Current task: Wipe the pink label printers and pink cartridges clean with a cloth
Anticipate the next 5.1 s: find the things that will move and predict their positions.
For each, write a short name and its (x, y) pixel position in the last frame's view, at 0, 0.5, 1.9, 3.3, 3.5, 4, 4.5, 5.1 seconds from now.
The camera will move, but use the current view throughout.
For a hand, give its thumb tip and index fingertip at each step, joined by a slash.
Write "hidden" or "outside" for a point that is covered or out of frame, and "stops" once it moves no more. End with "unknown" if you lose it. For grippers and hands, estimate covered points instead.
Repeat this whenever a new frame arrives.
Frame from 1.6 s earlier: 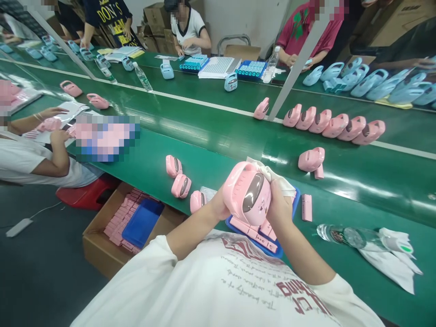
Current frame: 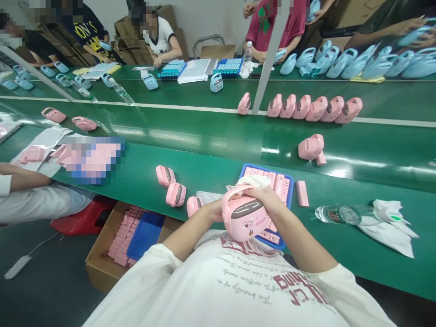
pink label printer: (245, 214) (246, 193) (233, 141) (248, 141) stops
white wiping cloth: (252, 183) (258, 180) (256, 153) (279, 195) (272, 195) (274, 194) (262, 217) (297, 222)
pink cartridge: (302, 193) (302, 193) (252, 140) (264, 140) stops
pink cartridge: hidden hidden hidden (241, 180) (241, 189) (241, 201) (245, 195) (301, 201)
left hand: (243, 194)/(247, 194) (236, 190)/(233, 188) (231, 152)/(228, 146) (242, 168)/(248, 170) (240, 176)/(250, 183) (235, 179)/(258, 191) (242, 184)/(250, 189) (271, 195)/(275, 187)
right hand: (242, 189)/(240, 186) (248, 186)/(242, 180) (253, 144)/(256, 146) (283, 188)/(281, 184) (275, 189)/(272, 184) (280, 189)/(277, 177) (247, 215)/(249, 212) (300, 206)/(298, 208)

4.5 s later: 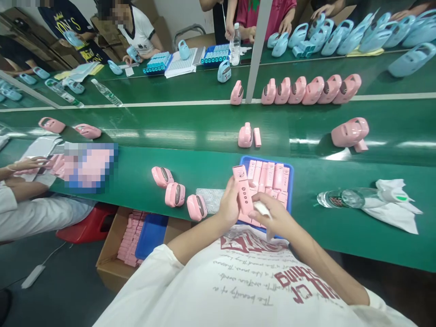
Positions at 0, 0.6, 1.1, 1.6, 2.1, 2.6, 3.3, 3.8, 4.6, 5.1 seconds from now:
white wiping cloth: (262, 211) (299, 211) (298, 190) (257, 189) (309, 170) (284, 176) (296, 176) (304, 186) (315, 197) (274, 171)
pink cartridge: (243, 190) (302, 189) stops
pink cartridge: hidden hidden (269, 172) (265, 163) (260, 178) (260, 189) (264, 191) (272, 202) (291, 200) (307, 198)
pink cartridge: hidden hidden hidden hidden hidden hidden hidden hidden (249, 187) (253, 195)
left hand: (239, 180)/(248, 183) (271, 186)/(274, 178) (268, 176)/(269, 166) (239, 162)/(260, 167) (261, 169)/(267, 178) (259, 164)/(273, 189) (263, 171)/(280, 188) (267, 195)/(264, 191) (255, 183)/(256, 180) (224, 164)/(264, 171)
right hand: (247, 210)/(249, 207) (301, 194)/(299, 196) (300, 193)/(304, 182) (256, 196)/(247, 182) (326, 165)/(319, 155) (284, 188)/(279, 175) (303, 176)/(291, 167) (272, 210)/(273, 211) (324, 187)/(319, 185) (263, 191)/(261, 183)

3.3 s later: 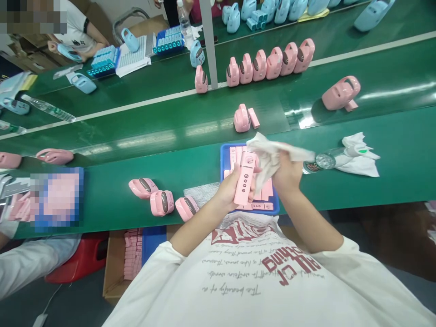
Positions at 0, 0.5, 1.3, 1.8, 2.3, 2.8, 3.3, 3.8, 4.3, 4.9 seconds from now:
white wiping cloth: (270, 156) (281, 163) (293, 170) (247, 158) (288, 144) (263, 144) (235, 199) (268, 198) (293, 212) (313, 193)
pink cartridge: (245, 178) (258, 185) (276, 177) (287, 172) stops
pink cartridge: hidden hidden (230, 177) (234, 187) (232, 183) (235, 184) (241, 169) (244, 176) (297, 188) (297, 183)
left hand: (239, 159)/(259, 172) (251, 179)/(249, 176) (235, 173)/(237, 169) (198, 163)/(240, 159) (230, 160)/(242, 174) (237, 163)/(247, 175) (234, 161)/(251, 169) (236, 160)/(256, 166) (262, 192)/(261, 173) (249, 181)/(253, 175)
right hand: (277, 155)/(265, 148) (258, 192)/(260, 193) (299, 159)/(295, 157) (243, 180)/(236, 174) (304, 130)/(298, 126) (283, 144)/(276, 135) (240, 199)/(235, 198) (264, 185)/(260, 187) (291, 198)/(293, 203) (306, 185)/(304, 181)

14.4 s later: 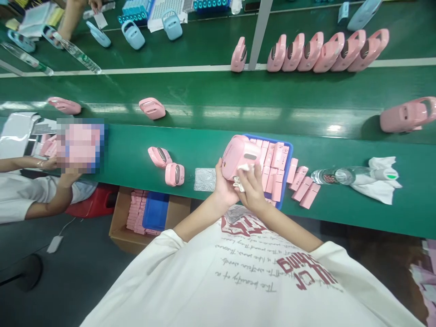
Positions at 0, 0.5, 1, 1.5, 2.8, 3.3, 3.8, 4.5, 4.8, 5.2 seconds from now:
white wiping cloth: (242, 178) (266, 160) (304, 220) (299, 220) (258, 139) (280, 149) (272, 152) (259, 169) (326, 140) (339, 144)
pink label printer: (240, 158) (245, 159) (239, 156) (250, 149) (252, 109) stops
pink label printer: (175, 174) (175, 174) (175, 174) (175, 174) (175, 174) (186, 169) (201, 161) (254, 144) (258, 150) (273, 153)
pink cartridge: (311, 195) (311, 195) (311, 194) (311, 193) (261, 112) stops
left hand: (221, 159)/(243, 158) (234, 158)/(247, 157) (231, 152)/(240, 157) (242, 164)/(240, 145) (233, 132)/(224, 125) unknown
right hand: (237, 187)/(242, 170) (263, 173)/(260, 152) (303, 196)/(312, 196) (300, 202)/(304, 202) (258, 126)/(260, 127) (282, 145)/(284, 141) (272, 145)/(269, 147) (253, 172)/(257, 153) (341, 134)/(317, 123) (314, 153)/(320, 127)

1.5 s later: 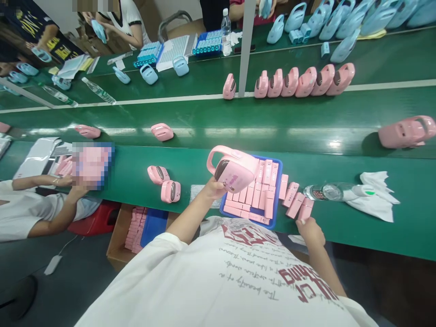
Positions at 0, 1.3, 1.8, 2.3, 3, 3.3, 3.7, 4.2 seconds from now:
white wiping cloth: (298, 240) (251, 157) (271, 166) (262, 169) (238, 188) (299, 160) (295, 167) (276, 167)
pink label printer: (234, 169) (240, 131) stops
pink label printer: (170, 191) (170, 191) (180, 186) (192, 179) (235, 164) (237, 170) (247, 173) (245, 174)
pink cartridge: (306, 210) (251, 133) stops
left hand: (228, 182)/(228, 164) (226, 151)/(218, 145) unknown
right hand: (297, 220)/(302, 220) (250, 145)/(252, 145) (271, 163)/(274, 158) (260, 163)/(259, 165) (235, 190)/(234, 174) (309, 156)/(290, 146) (279, 174)/(279, 152) (264, 172)/(254, 163)

